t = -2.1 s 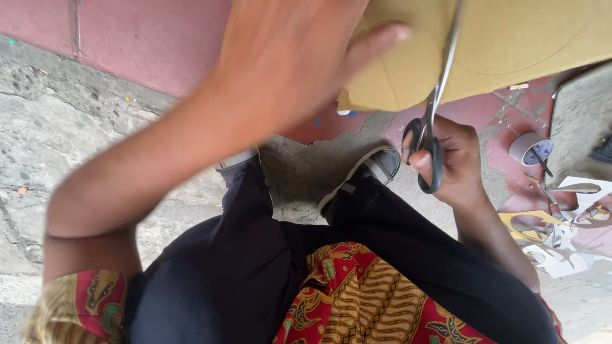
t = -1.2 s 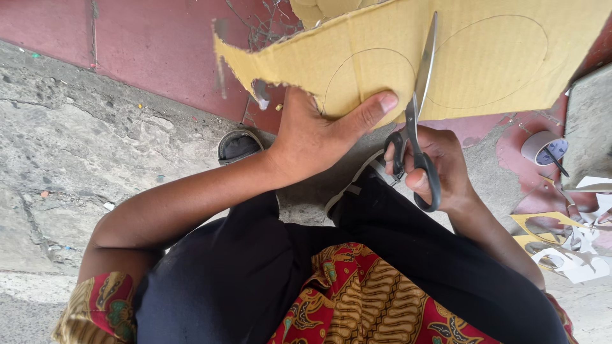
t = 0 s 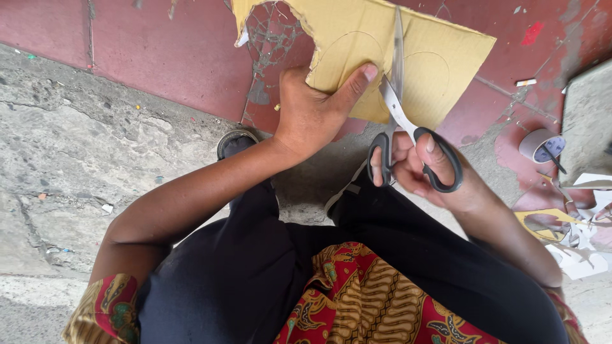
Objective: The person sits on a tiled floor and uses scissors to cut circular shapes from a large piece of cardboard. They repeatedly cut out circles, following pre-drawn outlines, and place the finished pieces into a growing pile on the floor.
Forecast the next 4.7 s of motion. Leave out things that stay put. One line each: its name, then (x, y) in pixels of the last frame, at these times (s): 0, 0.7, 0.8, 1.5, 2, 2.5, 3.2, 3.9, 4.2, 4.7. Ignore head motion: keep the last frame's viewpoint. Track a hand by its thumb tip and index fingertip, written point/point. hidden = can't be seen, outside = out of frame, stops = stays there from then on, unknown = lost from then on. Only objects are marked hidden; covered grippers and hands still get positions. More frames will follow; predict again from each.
black-handled scissors: (401, 119) (393, 118) (401, 114) (412, 113) (413, 118) (402, 123) (402, 127) (387, 118) (408, 104) (407, 117)
cardboard sheet with circular cutouts: (392, 57) (392, 51) (386, 56) (406, 63) (396, 65) (386, 62) (406, 37) outside outside (454, 2)
cardboard circle: hidden hidden hidden hidden hidden hidden hidden (347, 58) (367, 53) (362, 67)
left hand: (372, 67)/(368, 65) (377, 79)/(373, 77) (374, 81)/(370, 76) (387, 89)/(382, 79) (389, 99)/(382, 74) (385, 76)/(388, 61) (384, 94)/(382, 70) (370, 41)/(363, 39) (388, 56)/(382, 53) (389, 61)/(393, 56)
right hand: (433, 138)/(377, 163) (393, 151)/(382, 148) (416, 155)/(389, 152) (405, 171)/(398, 140) (416, 175)/(397, 142) (385, 168)/(389, 145) (388, 177)/(385, 153) (377, 155)/(376, 146) (399, 166)/(384, 146) (400, 174)/(388, 144)

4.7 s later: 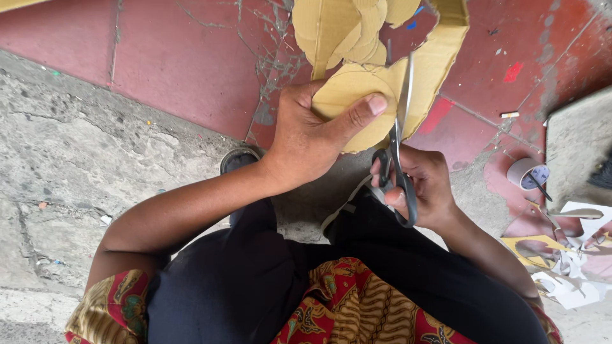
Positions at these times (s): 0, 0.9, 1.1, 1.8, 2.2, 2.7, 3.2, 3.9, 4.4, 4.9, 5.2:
black-handled scissors: (396, 148) (404, 150) (403, 152) (406, 142) (410, 159) (403, 162) (397, 158) (407, 144) (432, 139) (452, 134) (539, 184)
cardboard sheet with circular cutouts: (430, 62) (439, 99) (442, 100) (438, 109) (388, 53) (388, 53) (388, 53) (388, 53) (388, 53) (350, 135) (457, 180)
cardboard circle: (354, 108) (364, 118) (365, 115) (361, 104) (355, 126) (355, 115) (357, 133) (339, 130) (339, 42) hidden hidden
left hand: (377, 105)/(381, 99) (386, 124)/(382, 105) (385, 124)/(380, 102) (388, 113)/(380, 98) (354, 132)/(354, 112) (357, 123)/(363, 109) (356, 138)/(350, 136) (342, 133)/(334, 124) (351, 55)/(327, 23) (286, 144)/(287, 127) (339, 229)/(334, 216)
right hand: (388, 201)/(379, 171) (393, 205)/(389, 177) (379, 195)/(388, 174) (379, 185)/(398, 175) (400, 203)/(399, 180) (401, 213)/(389, 167) (385, 210)/(392, 183) (398, 178)/(396, 174) (415, 161)/(405, 162) (425, 154)/(436, 146) (460, 208)/(479, 182)

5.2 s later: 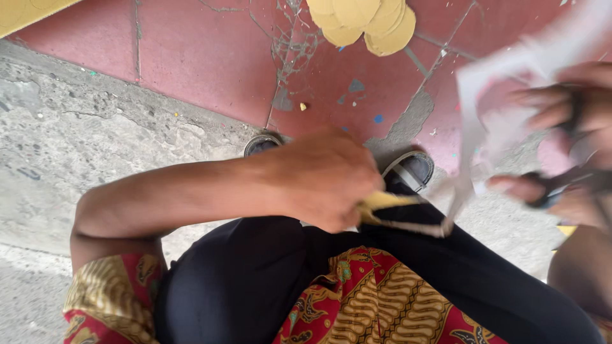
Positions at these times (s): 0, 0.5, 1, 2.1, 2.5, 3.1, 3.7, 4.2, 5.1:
black-handled scissors: (579, 158) (439, 151) (477, 122) (408, 136) (417, 132) (423, 129) (434, 129) (438, 133) (440, 150)
cardboard sheet with circular cutouts: (469, 153) (348, 173) (357, 71) (363, 74) (368, 70) (372, 75) (377, 82) (382, 87) (377, 103)
left hand: (350, 210)/(344, 196) (370, 148)/(371, 136) (351, 94)/(365, 93) (365, 102)/(389, 112) (375, 101)/(386, 108) (379, 118)/(395, 127) (380, 121)/(392, 134) (382, 125)/(392, 138) (367, 138)/(363, 153)
right hand: (484, 187)/(506, 158) (416, 179)/(429, 168) (437, 127)/(458, 122) (395, 168)/(394, 169) (408, 166)/(399, 169) (402, 171)/(395, 151) (433, 176)/(417, 167) (445, 180)/(421, 170) (426, 191)/(437, 175)

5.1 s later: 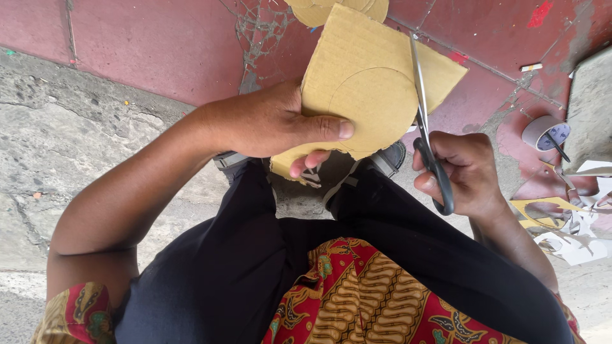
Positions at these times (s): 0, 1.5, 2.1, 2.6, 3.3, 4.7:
black-handled scissors: (424, 139) (393, 112) (406, 116) (402, 118) (411, 112) (390, 114)
cardboard sheet with circular cutouts: (373, 91) (328, 40) (320, 44) (319, 38) (357, 28) (369, 41)
left hand: (353, 128)/(347, 144) (352, 68)/(353, 57) (372, 84)/(371, 74) (367, 91)/(367, 73) (370, 68)/(372, 58) (362, 68)/(368, 74)
right hand: (411, 182)/(419, 165) (389, 159)/(369, 153) (389, 166)/(391, 149) (404, 174)/(384, 150) (396, 162)/(396, 155) (375, 154)/(383, 152)

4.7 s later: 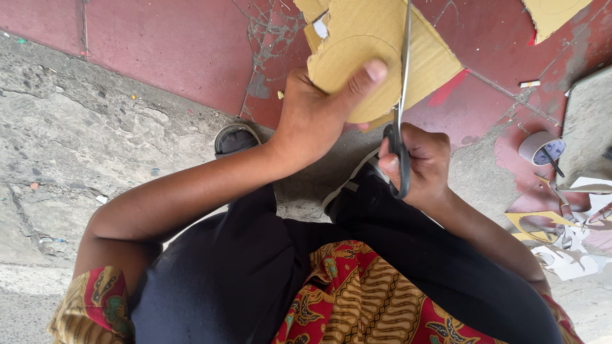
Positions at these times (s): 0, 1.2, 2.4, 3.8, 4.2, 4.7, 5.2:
black-handled scissors: (398, 124) (413, 133) (410, 126) (404, 125) (411, 124) (409, 122) (409, 108)
cardboard sheet with circular cutouts: (387, 53) (410, 43) (459, 0) (497, 53) (484, 70) (468, 77) (459, 58)
cardboard circle: (356, 78) (370, 89) (365, 75) (359, 87) (367, 90) (366, 85) (364, 85)
left hand: (380, 77)/(383, 84) (393, 96)/(395, 79) (395, 83)/(397, 79) (380, 86)/(381, 83) (395, 95)/(387, 96) (386, 84)/(389, 75) (385, 118)/(388, 99)
right hand: (383, 161)/(388, 160) (394, 171)/(404, 167) (404, 171)/(400, 168) (405, 170)/(392, 157) (413, 175)/(397, 158) (397, 162)/(399, 155) (394, 148)/(409, 144)

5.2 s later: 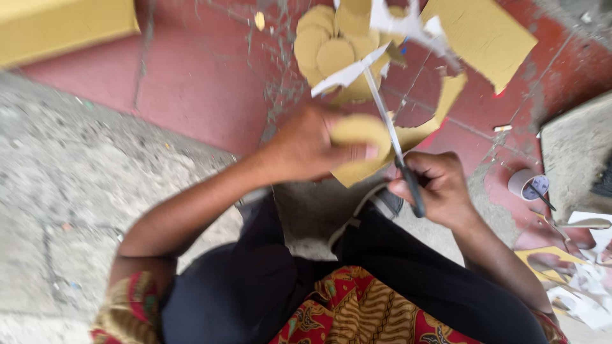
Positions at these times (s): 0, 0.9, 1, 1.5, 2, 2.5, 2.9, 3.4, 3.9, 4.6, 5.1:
black-handled scissors: (399, 158) (510, 110) (517, 123) (564, 149) (519, 175) (395, 149) (401, 135) (529, 164) outside (483, 167) (375, 63)
cardboard sheet with circular cutouts: (430, 119) (432, 95) (432, 95) (432, 95) (432, 95) (432, 95) (419, 103) (546, 167) outside outside outside
cardboard circle: (359, 141) (271, 29) outside outside (313, 17) (348, 10) stops
left hand: (375, 165)/(377, 151) (266, 28)/outside outside outside (311, 3)/(300, 9) (294, 76)/(296, 71) (296, 87)/(296, 86) (323, 95)/(328, 91) (323, 99)/(324, 92) (327, 110)/(327, 106) (323, 127)/(328, 121)
right hand: (389, 190)/(403, 187) (490, 123)/(469, 130) (499, 130)/(475, 136) (539, 161)/(518, 161) (530, 174)/(510, 179) (390, 166)/(414, 147) (396, 155)/(418, 142) (489, 168)/(512, 152) outside (464, 182)/(456, 180) (356, 110)/(370, 110)

